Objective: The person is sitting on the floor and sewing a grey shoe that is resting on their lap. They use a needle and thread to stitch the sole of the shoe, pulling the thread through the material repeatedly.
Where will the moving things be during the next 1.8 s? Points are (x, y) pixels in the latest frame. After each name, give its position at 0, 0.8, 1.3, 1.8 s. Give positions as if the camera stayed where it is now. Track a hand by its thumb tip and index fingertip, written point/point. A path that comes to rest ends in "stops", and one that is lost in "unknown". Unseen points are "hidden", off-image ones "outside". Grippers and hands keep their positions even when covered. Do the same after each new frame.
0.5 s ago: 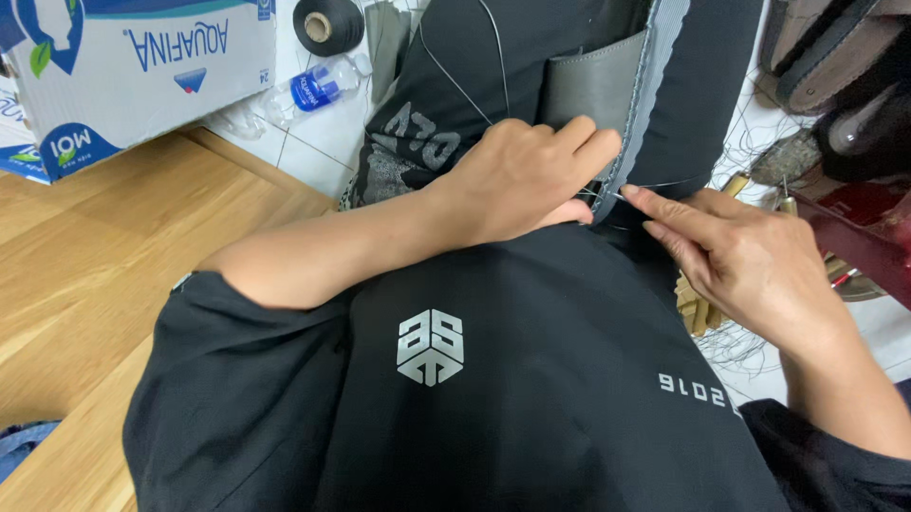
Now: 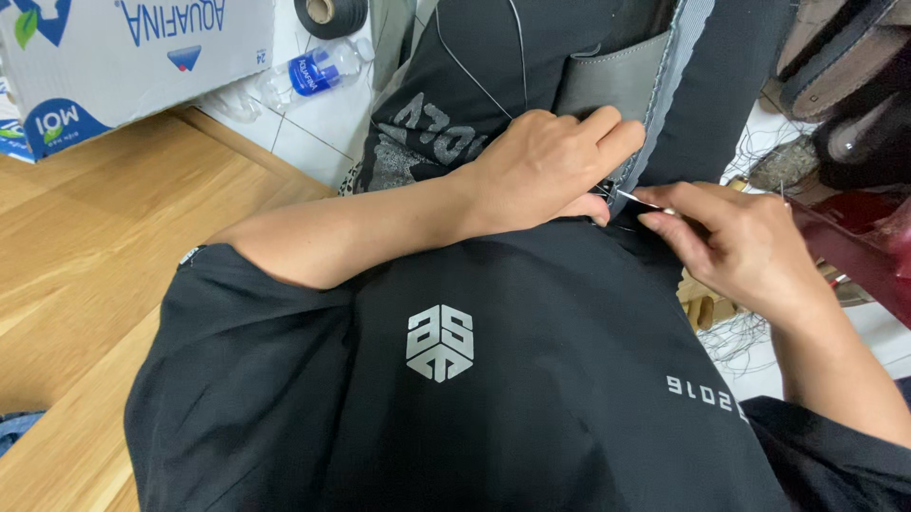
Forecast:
stitching awl with wooden handle: (666, 212) (666, 212) (693, 231) (722, 251)
dark sewing thread: (522, 80) (519, 89) (535, 86) (668, 208)
left hand: (607, 230)/(613, 154) (594, 205)/(597, 181) (615, 194)/(593, 183) (624, 210)/(613, 186)
right hand: (647, 227)/(640, 207) (645, 228)/(662, 180) (663, 233)/(658, 186) (738, 223)/(712, 246)

